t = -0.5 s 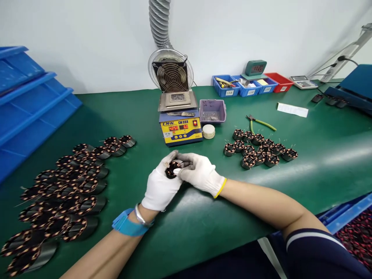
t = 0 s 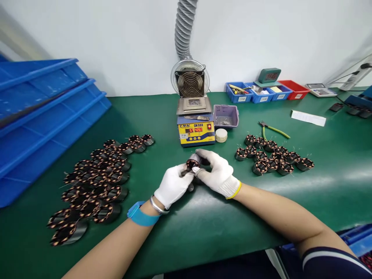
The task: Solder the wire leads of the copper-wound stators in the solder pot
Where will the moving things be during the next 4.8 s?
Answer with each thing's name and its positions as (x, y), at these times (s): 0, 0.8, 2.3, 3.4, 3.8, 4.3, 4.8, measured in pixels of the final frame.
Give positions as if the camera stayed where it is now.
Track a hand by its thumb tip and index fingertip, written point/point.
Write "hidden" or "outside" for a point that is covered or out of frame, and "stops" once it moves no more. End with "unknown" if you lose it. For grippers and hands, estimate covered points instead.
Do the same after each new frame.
copper-wound stator: (192, 164) (193, 163) hidden (177, 153) (185, 130) (197, 90) (195, 95)
left hand: (199, 171)/(197, 173) (156, 160)/(158, 167) (195, 167)/(198, 168) (179, 160)/(172, 144) (188, 160)/(183, 146) (192, 160)/(187, 146) (192, 161)/(188, 147)
right hand: (196, 169)/(196, 151) (194, 169)/(194, 153) (194, 94)/(192, 86) (171, 161)/(175, 151) (186, 130)/(187, 123) (196, 96)/(199, 90) (195, 100)/(199, 93)

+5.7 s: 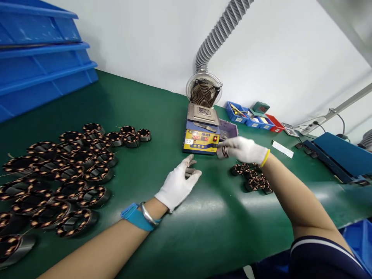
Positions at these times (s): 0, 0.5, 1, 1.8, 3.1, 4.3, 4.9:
copper-wound stator: (223, 152) (232, 167) (241, 180) stops
copper-wound stator: (144, 135) (162, 151) (179, 168) (185, 175) (194, 166) (196, 161) (196, 164)
left hand: (199, 171)/(193, 156) (163, 144)/(149, 129) (178, 175)/(182, 167) (194, 180)/(189, 170) (185, 163)/(182, 167) (183, 171)/(185, 169) (190, 180)/(193, 170)
right hand: (226, 150)/(217, 149) (234, 178)/(227, 168) (206, 179)/(202, 169) (201, 169)/(199, 170) (198, 173)/(199, 159) (201, 166)/(198, 154) (201, 168)/(196, 157)

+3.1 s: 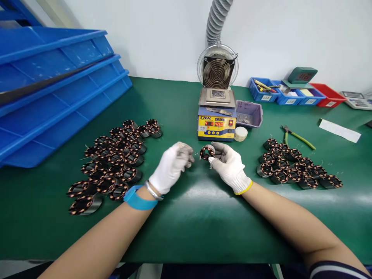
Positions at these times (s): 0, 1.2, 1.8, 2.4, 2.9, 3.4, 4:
left hand: (191, 149)/(192, 153) (190, 156)/(193, 155) (199, 166)/(204, 157) (204, 158)/(199, 155) (202, 158)/(201, 161) (199, 154)/(196, 159) (200, 156)/(196, 166)
right hand: (209, 159)/(211, 145) (212, 152)/(211, 140) (210, 154)/(206, 143) (209, 153)/(207, 142) (208, 156)/(209, 142) (207, 158)/(211, 142) (211, 155)/(215, 138)

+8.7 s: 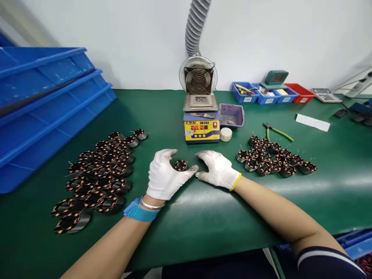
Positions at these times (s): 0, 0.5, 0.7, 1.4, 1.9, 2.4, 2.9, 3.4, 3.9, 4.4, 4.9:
copper-wound stator: (180, 166) (188, 165) (190, 166) (190, 165) (192, 158) (193, 157) (193, 156) (197, 153) (204, 84) (198, 88) (192, 92)
left hand: (194, 165)/(176, 150) (192, 174)/(186, 148) (197, 178)/(182, 148) (195, 167)/(187, 146) (187, 168)/(189, 169) (177, 156)/(177, 163) (185, 162)/(181, 170) (171, 153)/(169, 159) (191, 153)/(191, 157) (191, 156)/(194, 157) (190, 152)/(189, 145)
right hand: (197, 174)/(196, 154) (202, 172)/(195, 156) (203, 170)/(196, 156) (195, 163)/(194, 154) (194, 161)/(196, 149) (193, 160)/(197, 149) (193, 161)/(197, 148) (196, 158)/(200, 145) (204, 91)/(207, 80) (201, 97)/(199, 85) (193, 99)/(195, 89)

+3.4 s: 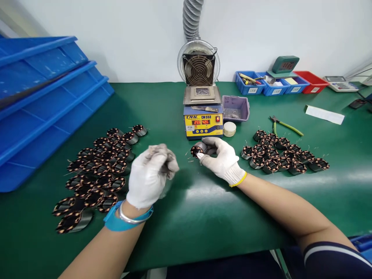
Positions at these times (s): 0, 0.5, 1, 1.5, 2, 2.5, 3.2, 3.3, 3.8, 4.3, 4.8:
copper-wound stator: (198, 150) (204, 72) (198, 77) (191, 82) (182, 142) (201, 86) (206, 83) (206, 83) (206, 83) (220, 104) hidden
copper-wound stator: hidden (123, 155) (123, 155) (123, 155) (123, 155) (123, 155) (123, 155) (123, 155) (123, 155) (123, 155) (149, 157)
left hand: (169, 151)/(168, 158) (192, 150)/(193, 154) (193, 153)/(195, 154) (191, 149)/(190, 141) (178, 147)/(180, 137) (191, 150)/(188, 139) (192, 150)/(189, 140) (192, 150)/(189, 140) (193, 151)/(190, 140) (192, 152)/(187, 141) (116, 139)/(117, 141)
right hand: (197, 155)/(202, 141) (205, 80)/(208, 67) (202, 88)/(200, 74) (192, 89)/(195, 78) unknown

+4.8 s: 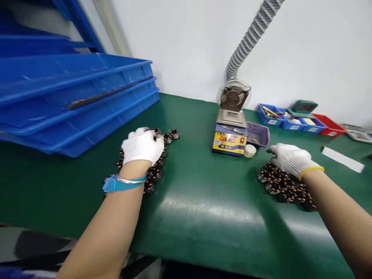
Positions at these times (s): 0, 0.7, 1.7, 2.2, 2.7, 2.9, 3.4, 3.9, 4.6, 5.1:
copper-wound stator: (178, 158) (204, 169) (222, 165) (221, 166) (222, 166) (222, 165) (237, 117) (228, 124) (214, 135) (216, 156)
left hand: (164, 138)/(161, 140) (207, 170)/(204, 170) (211, 167)/(210, 170) (202, 153)/(203, 161) (214, 162)/(209, 167) (220, 171)/(216, 174) (218, 161)/(215, 164) (219, 164)/(218, 166) (213, 156)/(210, 148) (212, 159)/(214, 150)
right hand: (267, 160)/(263, 154) (218, 176)/(217, 166) (224, 168)/(226, 158) (224, 166)/(225, 158) (224, 168)/(226, 158) (222, 169)/(225, 158) (238, 120)/(238, 111) (233, 112)/(232, 104) (216, 133)/(218, 125) (217, 153)/(219, 151)

